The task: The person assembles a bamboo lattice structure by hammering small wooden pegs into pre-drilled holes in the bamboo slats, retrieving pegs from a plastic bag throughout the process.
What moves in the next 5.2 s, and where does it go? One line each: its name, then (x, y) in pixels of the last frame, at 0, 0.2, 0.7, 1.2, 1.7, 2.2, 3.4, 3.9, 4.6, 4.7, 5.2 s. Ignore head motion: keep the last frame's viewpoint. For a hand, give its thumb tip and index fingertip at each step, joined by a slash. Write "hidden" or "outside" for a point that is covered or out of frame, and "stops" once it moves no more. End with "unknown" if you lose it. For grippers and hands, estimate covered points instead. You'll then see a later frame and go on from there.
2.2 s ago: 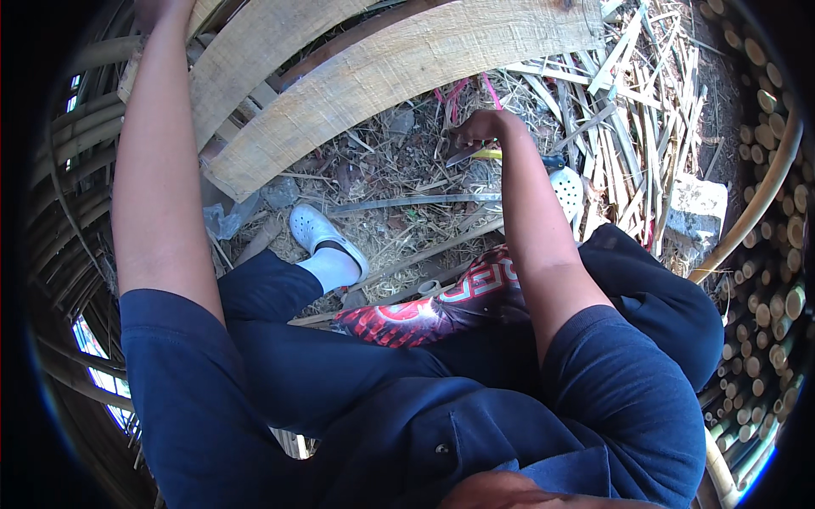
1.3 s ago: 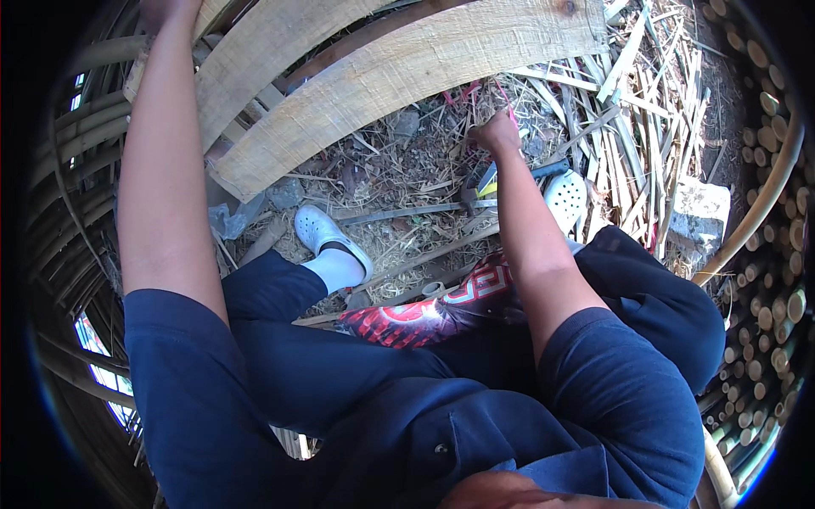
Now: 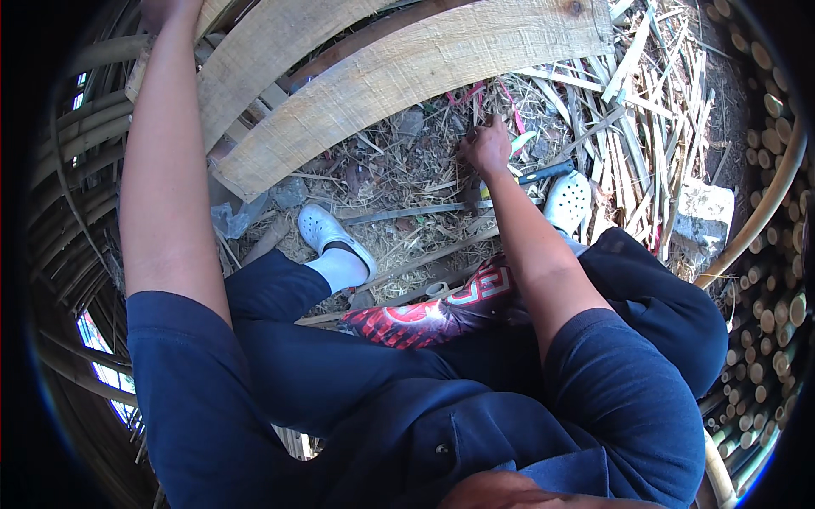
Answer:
right hand: (465, 140)/(471, 136) (468, 143)/(472, 140) (455, 151)/(450, 119) (444, 158)/(453, 159) (416, 125)/(420, 98) (402, 152)/(416, 153) (406, 109)/(402, 99) (401, 90)/(402, 73) (401, 137)/(398, 115) (409, 163)/(399, 140) (418, 104)/(416, 85)

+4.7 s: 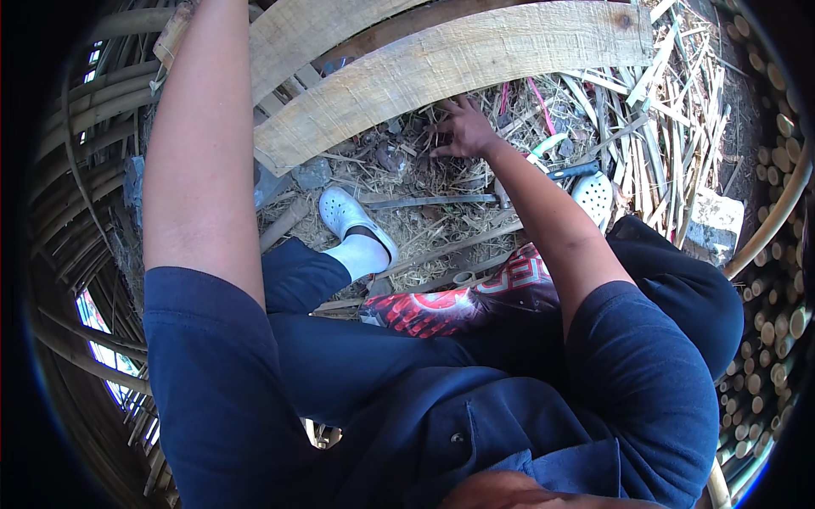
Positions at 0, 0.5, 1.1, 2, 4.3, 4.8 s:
right hand: (438, 152)/(429, 128) (451, 94)/(450, 76) (422, 145)/(409, 132) (473, 155)/(467, 149) (433, 177)/(426, 164) (440, 128)/(443, 125)

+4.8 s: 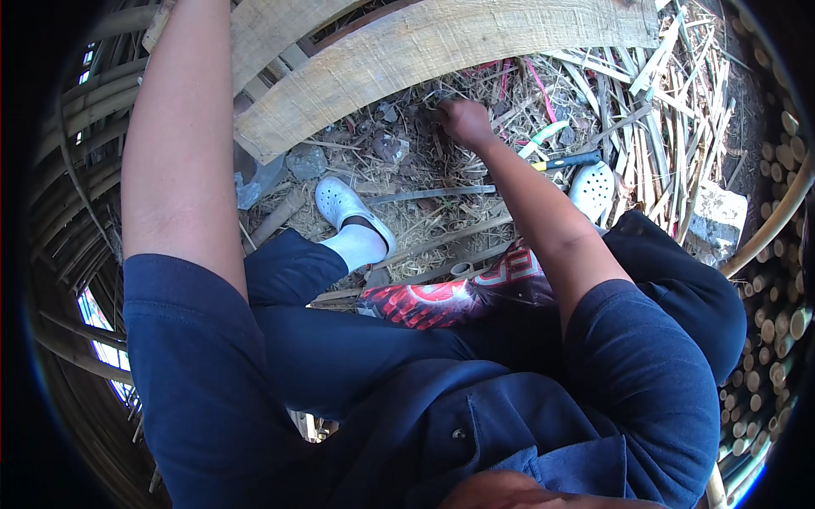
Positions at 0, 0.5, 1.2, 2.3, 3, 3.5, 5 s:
hammer with yellow and black handle: (542, 165) (542, 165) (555, 163) (542, 189) (544, 156) (672, 213) (560, 163)
wooden plank crate: hidden (397, 23) (390, 21) (398, 30) (407, 43) (432, 52) (501, 98)
bamboo lattice panel: hidden hidden hidden hidden hidden outside (276, 77)
right hand: (438, 115)/(441, 112) (482, 184)/(486, 169) (517, 163)/(521, 160) (512, 190)/(510, 184) (499, 146)/(500, 146) (625, 206)/(633, 198) (502, 133)/(522, 132)

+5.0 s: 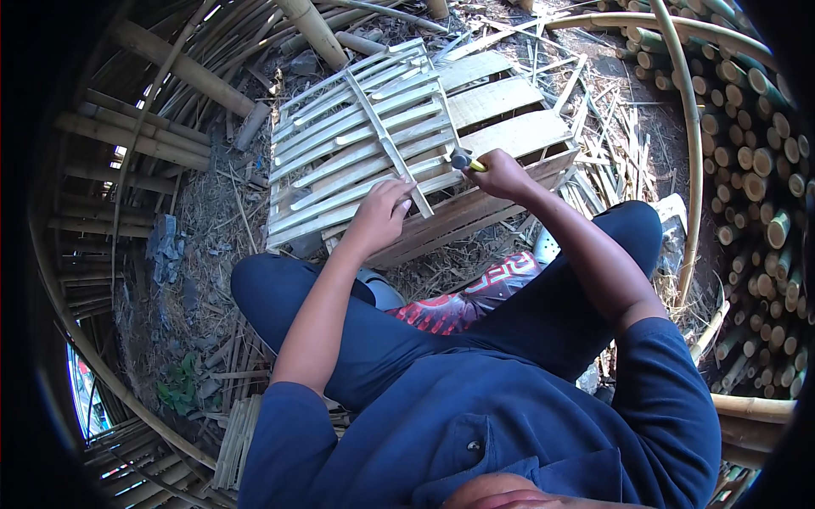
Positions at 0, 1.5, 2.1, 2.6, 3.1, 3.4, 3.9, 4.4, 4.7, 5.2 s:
single bamboo slat: (387, 143) (288, 99) (326, 93) (356, 95) (341, 95) (368, 98) (392, 97) (408, 109) (405, 111) (403, 121)
left hand: (404, 204)/(413, 185) (271, 144)/(268, 130) (341, 146)/(327, 133) (388, 159)/(378, 153) (371, 150)/(345, 132) (394, 161)/(394, 133) (417, 177)/(426, 155) (430, 183)/(448, 163) (433, 186)/(448, 170) (418, 196)/(445, 185)
right hand: (464, 174)/(477, 179) (476, 179)/(488, 185) (481, 179)/(493, 186) (481, 181)/(491, 187) (476, 181)/(493, 188) (475, 181)/(492, 188) (473, 181)/(483, 188) stops

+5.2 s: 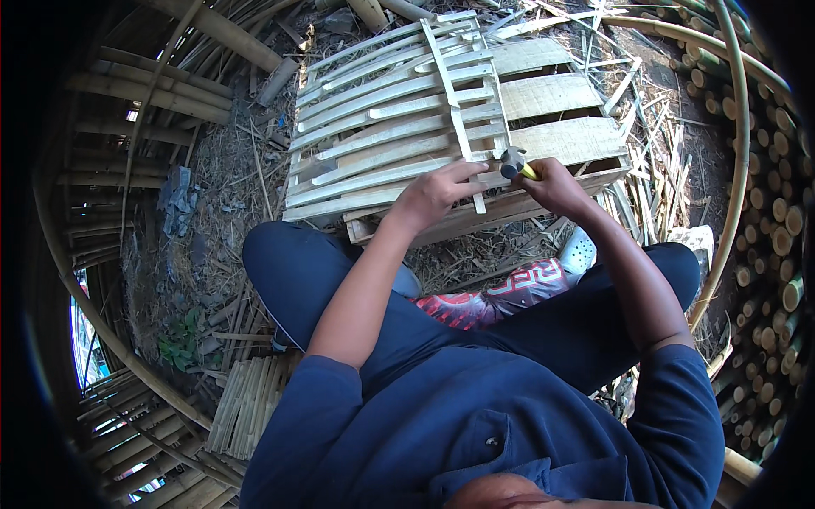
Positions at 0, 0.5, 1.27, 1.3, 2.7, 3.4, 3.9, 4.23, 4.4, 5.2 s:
hammer with yellow and black handle: (530, 172) (535, 172) (546, 163) (548, 162) (591, 148) (481, 160) (402, 181) (482, 141) (560, 99) (610, 118)
bamboo lattice panel: (395, 117) (403, 119) (400, 111) (402, 108) (453, 120) (465, 112) (459, 112) (462, 110) (436, 116) (467, 120)
single bamboo slat: (455, 112) (463, 110) (463, 110) (463, 110) (532, 93) (409, 97) (364, 118) (370, 131) stops
left hand: (455, 190)/(487, 184) (301, 163)/(291, 149) (288, 183)/(297, 189) (289, 182)/(298, 188) (329, 161)/(336, 163) (345, 152)/(351, 145) (350, 154)/(355, 150) (355, 151)/(361, 145) (346, 154)/(358, 152) (347, 158)/(356, 161)
right hand: (514, 180)/(523, 187) (517, 178)/(525, 186) (518, 149)/(523, 164) (521, 145)/(525, 159) (556, 153)/(580, 158) (436, 165)/(457, 167) (372, 185)/(394, 185) (458, 140)/(479, 150) (539, 98)/(560, 113) (585, 125)/(597, 127)

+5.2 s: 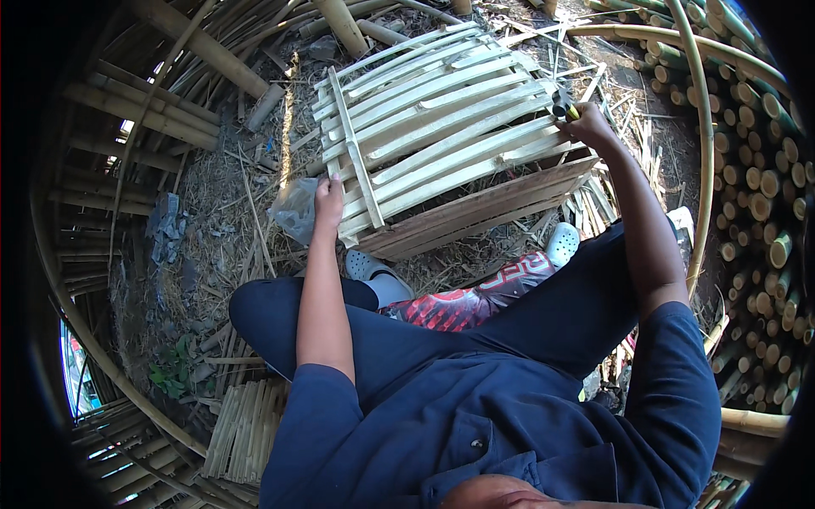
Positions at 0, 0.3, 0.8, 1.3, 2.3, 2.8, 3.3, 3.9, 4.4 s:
hammer with yellow and black handle: (576, 115) (592, 98) (611, 99) (555, 92) (482, 140) (473, 134) (467, 133) stops
bamboo lattice panel: (446, 130) (451, 124) (470, 134) (462, 133) (472, 130) stops
clear plastic bag: (295, 210) (295, 210) (295, 210) (295, 210) (291, 223) (244, 124) (396, 125) (369, 130) (361, 135)
left hand: (336, 173)/(343, 176) (347, 173)/(349, 174) (406, 192)/(395, 202) (391, 178)/(358, 172) (308, 230)/(302, 231) (264, 127)/(266, 121) (424, 239)/(426, 231) (331, 149)/(300, 119) (333, 158)/(295, 117)
right hand: (553, 123)/(564, 124) (570, 108)/(582, 106) (597, 110)/(602, 107) (547, 92)/(550, 81) (480, 140)/(476, 125) (461, 122)/(458, 106) (444, 138)/(466, 98) (451, 113)/(449, 68) (375, 110)/(373, 100)

